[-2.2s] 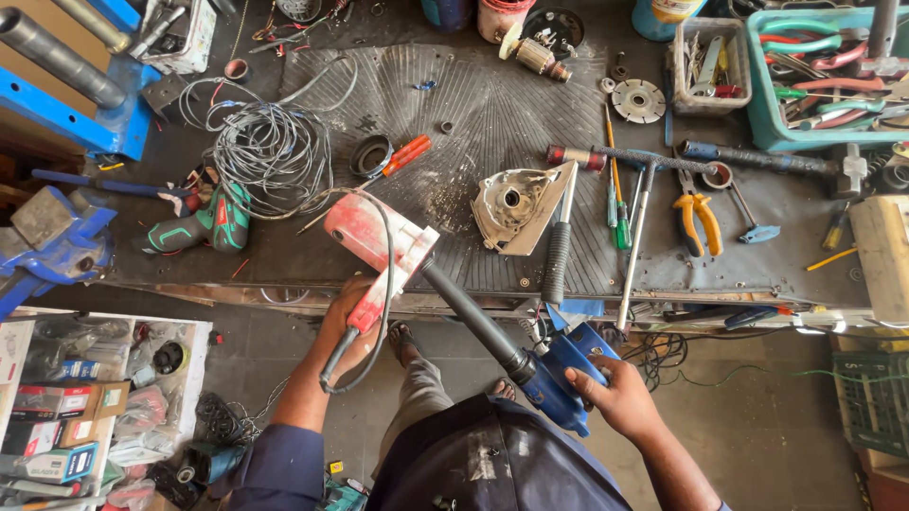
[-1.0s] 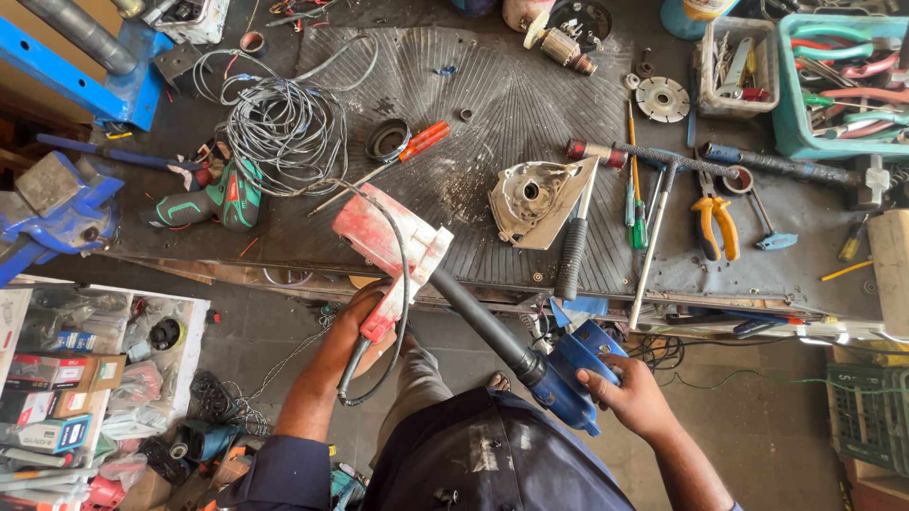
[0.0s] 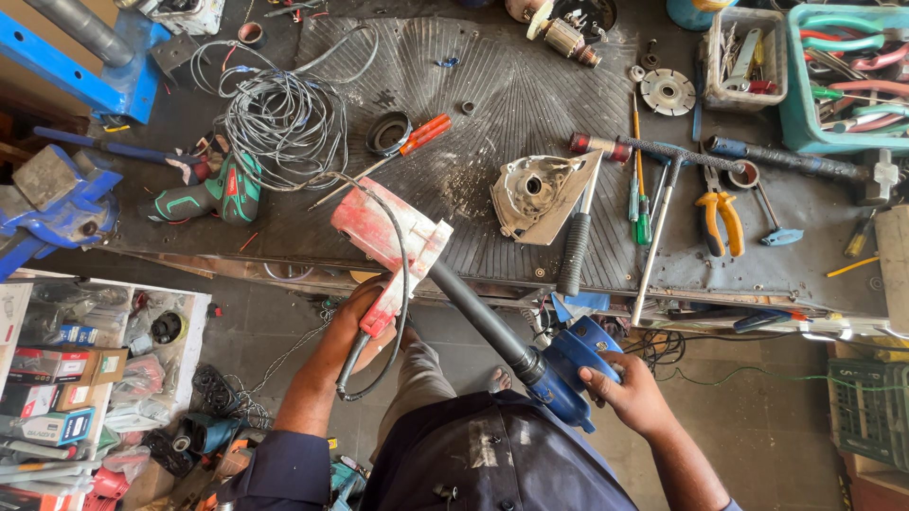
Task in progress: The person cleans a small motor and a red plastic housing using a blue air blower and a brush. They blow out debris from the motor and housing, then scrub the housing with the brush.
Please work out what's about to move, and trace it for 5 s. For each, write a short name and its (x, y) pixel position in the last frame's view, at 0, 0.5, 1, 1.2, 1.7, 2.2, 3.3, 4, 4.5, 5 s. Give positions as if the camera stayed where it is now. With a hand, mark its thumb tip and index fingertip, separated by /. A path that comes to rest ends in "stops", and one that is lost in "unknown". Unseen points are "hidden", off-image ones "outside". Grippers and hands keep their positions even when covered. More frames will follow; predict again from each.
red plastic motor housing with cord: (391, 238) (390, 238) (390, 237) (389, 238) (389, 238) (391, 238) (389, 239) (389, 240) (390, 244) (345, 244)
blue air blower: (571, 369) (575, 367) (574, 366) (575, 368) (569, 377) (572, 375) (592, 359) (591, 362) (594, 374) (619, 409)
left hand: (392, 318)/(405, 288) (392, 319)/(405, 289) (392, 318)/(406, 288) (393, 318)/(406, 289) (394, 318)/(407, 289) (395, 316)/(408, 285) (398, 312)/(412, 282) (398, 312)/(415, 281) (389, 317)/(405, 287) (315, 319)/(333, 293)
right hand: (572, 367)/(578, 363) (576, 364)/(582, 367) (572, 362)/(580, 369) (573, 361)/(580, 365) (566, 373)/(581, 355) (568, 371)/(580, 356) (589, 359)/(601, 343) (587, 360)/(597, 347) (593, 374)/(601, 360) (620, 410)/(635, 401)

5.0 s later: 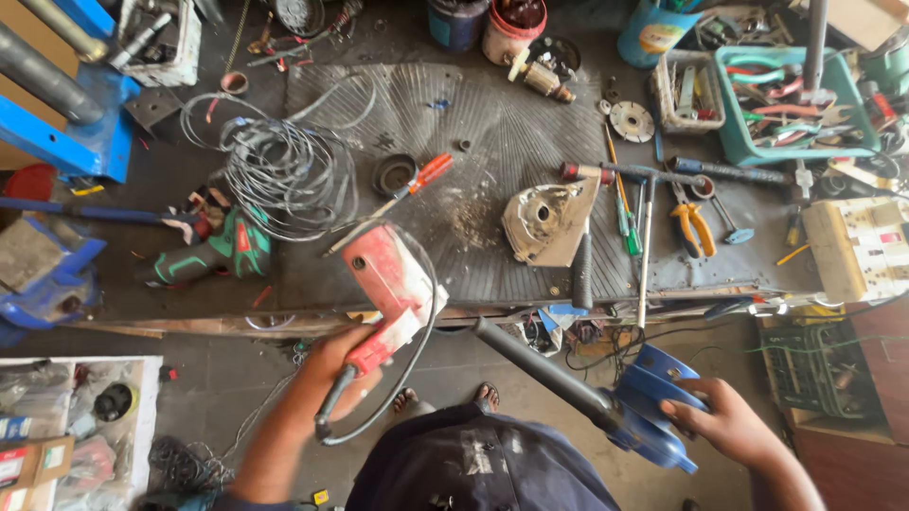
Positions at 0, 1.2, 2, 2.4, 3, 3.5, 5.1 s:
red plastic motor housing with cord: (393, 288) (372, 293) (390, 303) (387, 303) (318, 270) (373, 286) hidden
blue air blower: (650, 405) (661, 428) (670, 455) (662, 455) (663, 495) outside outside
left hand: (374, 367)/(388, 338) (314, 341)/(331, 319) (328, 346)/(342, 316) (328, 345)/(342, 317) (308, 268)/(314, 264) (344, 266)/(350, 271) unknown
right hand: (656, 405)/(659, 394) (664, 423)/(702, 409) (653, 445)/(697, 427) (643, 444)/(684, 428) (665, 469)/(693, 468) outside outside

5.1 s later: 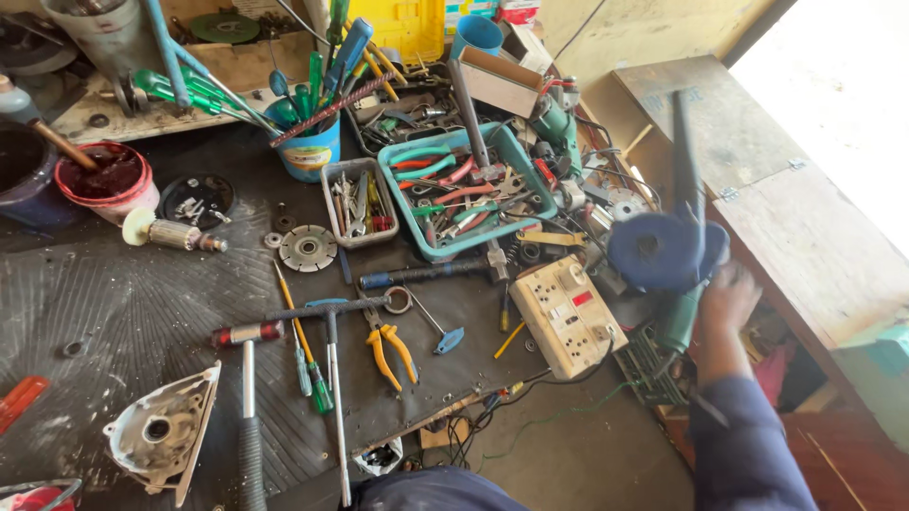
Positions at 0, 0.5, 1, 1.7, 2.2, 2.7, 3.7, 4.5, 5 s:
right hand: (723, 231)/(714, 237) (696, 240)/(697, 256) unknown

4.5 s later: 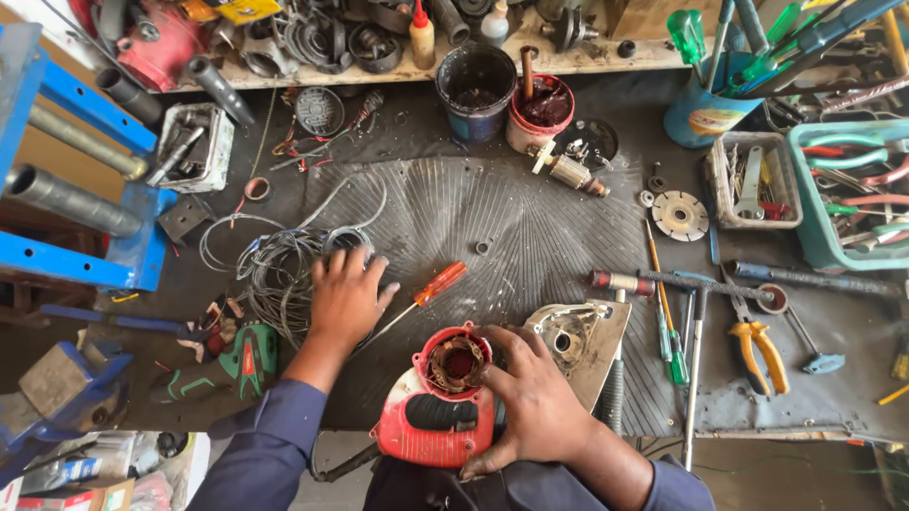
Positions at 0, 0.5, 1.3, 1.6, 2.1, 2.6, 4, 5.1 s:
black plastic ring: (348, 247) (365, 221) (460, 353) stops
left hand: (401, 283)/(382, 254) (369, 252)/(359, 237) (423, 378)/(403, 333) (428, 385)/(416, 344) (444, 405)/(452, 387) (445, 409)/(449, 380) (440, 394)/(426, 330) (437, 377)/(425, 340)
right hand: (469, 475)/(470, 366) (464, 474)/(485, 371) (471, 384)/(465, 321) (475, 387)/(477, 372) (490, 395)/(471, 334) (478, 410)/(472, 322) (469, 408)/(453, 333) (484, 399)/(483, 355)

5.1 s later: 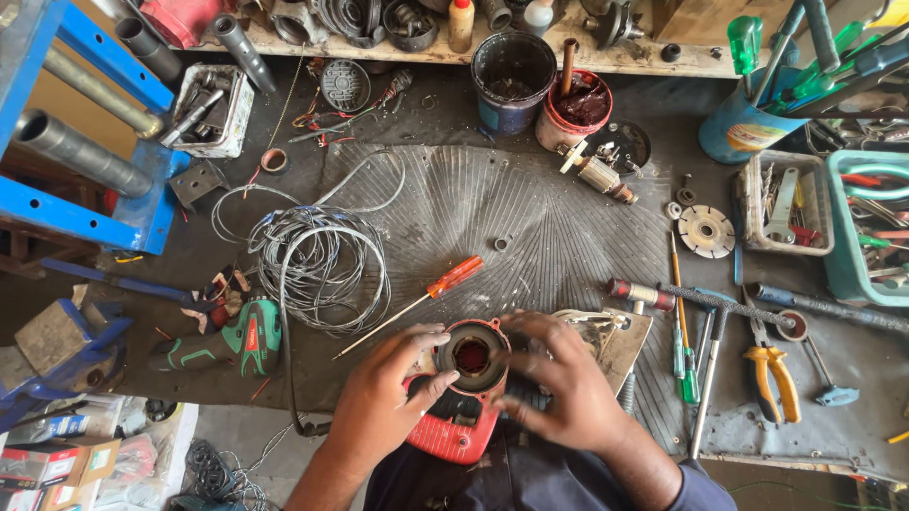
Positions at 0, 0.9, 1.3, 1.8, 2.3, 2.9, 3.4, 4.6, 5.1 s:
left hand: (453, 376)/(444, 336) (445, 354)/(446, 328) (444, 348)/(450, 322) (444, 365)/(424, 322) (449, 361)/(431, 328) (452, 409)/(448, 329) (472, 403)/(463, 345) (462, 414)/(443, 368) (451, 405)/(437, 368)
right hand: (500, 402)/(503, 357) (490, 441)/(485, 378) (483, 439)/(479, 382) (480, 434)/(487, 376) (503, 434)/(502, 372) (714, 375)/(747, 354) (675, 373)/(711, 351) (453, 435)/(451, 386) (439, 422)/(445, 379)

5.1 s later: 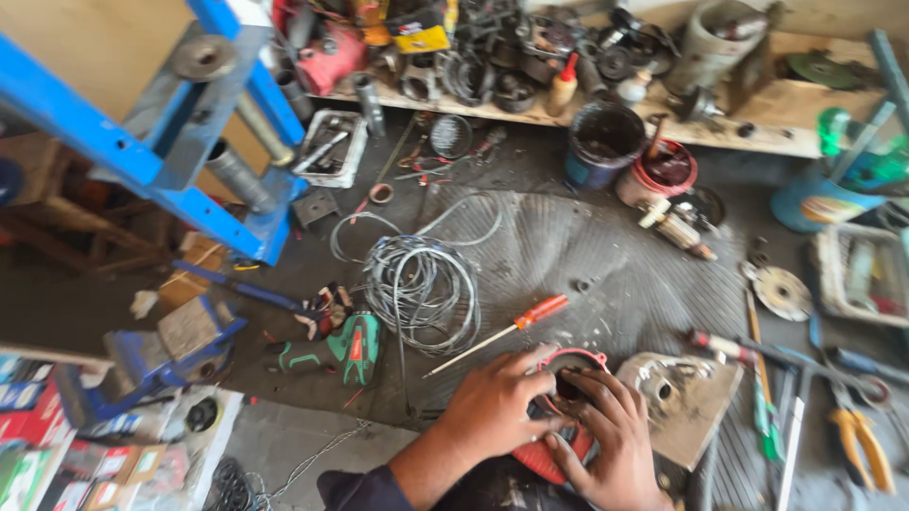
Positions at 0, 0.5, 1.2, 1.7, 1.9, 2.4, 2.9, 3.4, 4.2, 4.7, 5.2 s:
red plastic motor housing with cord: (561, 414) (550, 418) (524, 453) (541, 432) (541, 423) (543, 386) (547, 381) (575, 395) (551, 397) (538, 390) (543, 392)
black plastic ring: (571, 383) (567, 390) (539, 434) (572, 417) (573, 405) (571, 368) (572, 358) (596, 365) (585, 366) stops
thin blue brush: (815, 329) (815, 329) (815, 329) (815, 329) (815, 329) (815, 329) (802, 293) (787, 248) (524, 378) (528, 359) (516, 340)
left hand: (566, 423)/(551, 388) (559, 436)/(550, 329) (520, 428)/(532, 392) (527, 411)/(526, 385) (523, 396)/(525, 371) (519, 339)/(531, 331) (523, 344)/(530, 336) (533, 373)/(531, 348) (530, 453)/(532, 400) (532, 437)/(534, 383) (514, 409)/(516, 368)
right hand: (552, 439)/(559, 399) (567, 419)/(613, 379) (556, 423)/(561, 403) (590, 393)/(597, 382) (590, 382)/(604, 365) (671, 395)/(713, 373) (841, 322)/(868, 329) (823, 343)/(844, 332) (571, 393)/(579, 330) stops

